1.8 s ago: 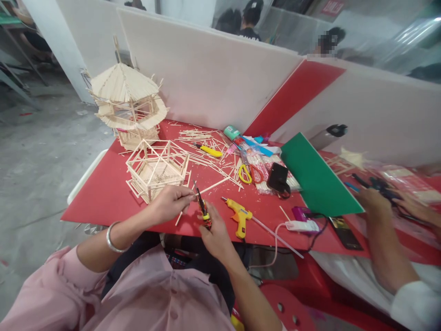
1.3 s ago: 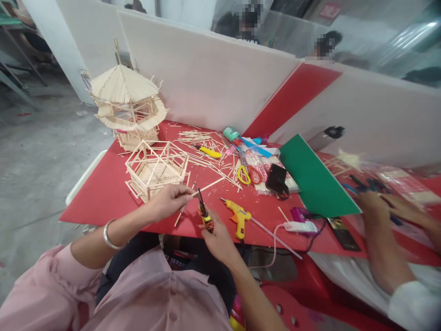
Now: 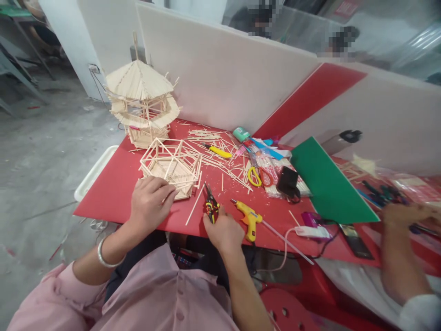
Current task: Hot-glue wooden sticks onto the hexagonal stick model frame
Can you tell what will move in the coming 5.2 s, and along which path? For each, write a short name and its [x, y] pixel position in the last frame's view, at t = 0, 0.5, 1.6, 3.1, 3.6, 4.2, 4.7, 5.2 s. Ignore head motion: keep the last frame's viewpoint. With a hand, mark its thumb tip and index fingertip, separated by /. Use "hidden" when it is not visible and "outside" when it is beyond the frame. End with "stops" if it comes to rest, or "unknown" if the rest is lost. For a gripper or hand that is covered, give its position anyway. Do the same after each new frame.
short wooden stick: [174, 190] [191, 184] [188, 180] [188, 181] [189, 181] [197, 210] [198, 205] [202, 203]
left hand: [176, 189]/[176, 193] [186, 178]/[182, 181] [181, 182]/[178, 183] [179, 180]/[174, 182] [180, 181]/[175, 183] [192, 216]/[191, 219] [205, 209]/[202, 213] [207, 207]/[206, 205]
right hand: [207, 213]/[220, 209] [206, 194]/[203, 186] [197, 177]/[194, 177] [198, 180]/[196, 175] [198, 180]/[196, 175] [203, 209]/[205, 201] [211, 209]/[219, 196] [254, 177]/[260, 170]

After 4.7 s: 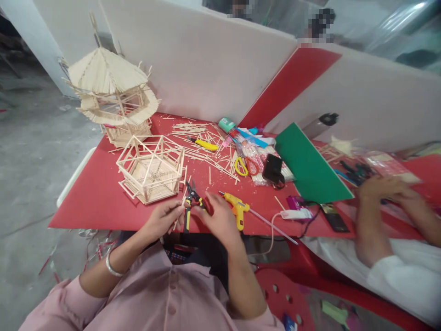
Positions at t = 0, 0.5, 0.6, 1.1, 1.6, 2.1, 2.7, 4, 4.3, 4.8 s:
yellow-handled scissors: [240, 162] [241, 161] [242, 160] [203, 223] [185, 230] [175, 239] [171, 241] [179, 227] [180, 227] [183, 224]
short wooden stick: [183, 202] [187, 200] [187, 198] [184, 197] [171, 210] [165, 219] hidden [163, 207] [165, 207] [169, 203]
left hand: [189, 206]/[189, 210] [191, 203]/[192, 201] [190, 203]/[191, 199] [182, 199]/[186, 199] [170, 210]/[172, 217] [159, 221]/[165, 222] [155, 222]/[155, 235] [161, 207]/[167, 214] [165, 205]/[168, 215] [169, 202]/[170, 215]
right hand: [199, 204]/[206, 190] [241, 167]/[246, 160] [243, 164]/[252, 157] [195, 227]/[202, 202] [180, 232]/[181, 209] [170, 236]/[167, 232] [170, 242]/[165, 226] [180, 230]/[173, 211] [178, 232]/[171, 213] [181, 225]/[173, 214]

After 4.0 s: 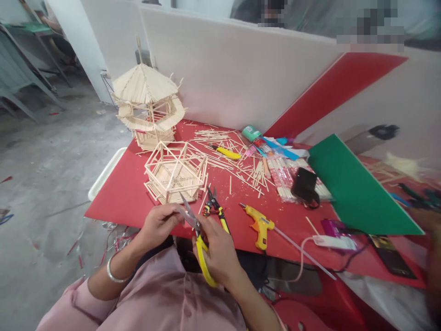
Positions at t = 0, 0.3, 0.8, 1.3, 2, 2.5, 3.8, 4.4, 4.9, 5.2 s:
yellow-handled scissors: [199, 235] [199, 236] [203, 233] [200, 233] [246, 179] stops
yellow hot glue gun: [260, 222] [260, 222] [260, 222] [260, 222] [260, 222] [260, 222] [261, 226] [268, 223] [202, 195] [197, 192]
short wooden stick: [184, 212] [186, 213] [190, 210] [189, 210] [177, 183] [186, 176] [190, 179] [191, 184] hidden hidden
left hand: [183, 213]/[187, 220] [186, 211]/[189, 222] [191, 209]/[190, 222] [191, 208]/[188, 222] [182, 183]/[181, 186] [185, 177]/[183, 179] [189, 177]/[181, 182] [194, 178]/[186, 182] [184, 164]/[185, 163] [176, 161]/[177, 161]
right hand: [198, 238]/[192, 217] [196, 239]/[190, 219] [199, 233]/[192, 220] [197, 234]/[190, 218] [245, 178]/[249, 174] [280, 216]/[278, 224] [262, 238]/[269, 234] [263, 230]/[262, 233] [204, 203]/[204, 205] [201, 199]/[201, 204]

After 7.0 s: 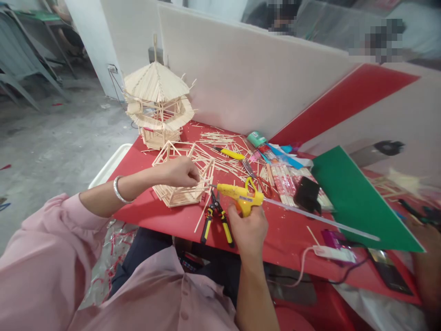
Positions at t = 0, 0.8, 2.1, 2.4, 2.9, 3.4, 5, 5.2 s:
yellow hot glue gun: [243, 197] [243, 197] [210, 193] [209, 193] [209, 194] [239, 200] [242, 196] [242, 196]
left hand: [191, 183]/[191, 188] [190, 183]/[190, 189] [185, 172]/[185, 174] [187, 173]/[187, 174] [191, 175]/[191, 179] [192, 183]/[194, 187] [191, 183]/[191, 189] [189, 183]/[191, 189]
right hand: [233, 201]/[240, 208] [232, 200]/[239, 207] [205, 200]/[210, 203] [205, 200]/[210, 204] [205, 200]/[210, 202] [228, 203]/[235, 212] [234, 202]/[239, 206] [234, 203]/[239, 208]

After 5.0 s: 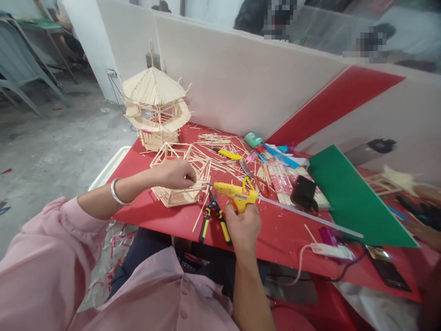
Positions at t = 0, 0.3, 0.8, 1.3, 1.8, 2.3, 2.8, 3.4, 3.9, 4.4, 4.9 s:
yellow hot glue gun: [238, 195] [238, 195] [240, 195] [237, 196] [241, 195] [239, 195] [240, 196] [245, 196] [277, 202] [260, 226] [265, 232]
long wooden stick: [200, 215] [200, 215] [200, 215] [200, 215] [200, 215] [200, 215] [200, 215] [200, 215] [200, 215] [200, 215] [210, 208]
left hand: [188, 182]/[188, 188] [186, 182]/[188, 188] [186, 182]/[187, 189] [187, 182]/[191, 188] [187, 183]/[189, 189] [188, 183]/[190, 188] [187, 183]/[190, 189] [188, 167]/[186, 174] [150, 191]/[153, 191] [201, 229]/[204, 233] [192, 218]/[189, 220]
right hand: [230, 201]/[235, 205] [230, 202]/[235, 206] [227, 198]/[236, 207] [224, 199]/[234, 207] [227, 197]/[237, 208] [226, 198]/[235, 205] [227, 197]/[236, 207] [228, 198]/[241, 209] [267, 210]/[272, 220] [258, 228]/[254, 237] [247, 228]/[247, 225]

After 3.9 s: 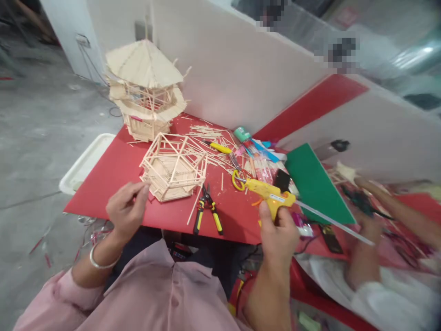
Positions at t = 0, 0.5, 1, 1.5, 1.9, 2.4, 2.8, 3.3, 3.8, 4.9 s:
yellow hot glue gun: [272, 196] [250, 216] [256, 222] stops
long wooden stick: [194, 205] [194, 205] [203, 202] [197, 207] [197, 226] [212, 198] [205, 194] [211, 187] [206, 186] [186, 187]
left hand: [147, 188]/[151, 187] [197, 222]/[199, 226] [187, 212]/[182, 214] [174, 221]/[171, 229] [166, 222]/[168, 227] [133, 166]/[138, 157] [145, 171]/[144, 158] [146, 171]/[147, 162] [147, 173]/[146, 163] [155, 175]/[158, 175]
right hand: [262, 203]/[263, 211] [247, 218]/[242, 226] [239, 219]/[238, 216] [217, 217]/[215, 210] [206, 225]/[201, 220] [226, 206]/[226, 202] [218, 202]/[219, 200] [222, 192]/[221, 189] [218, 190]/[216, 188] [210, 193]/[208, 189]

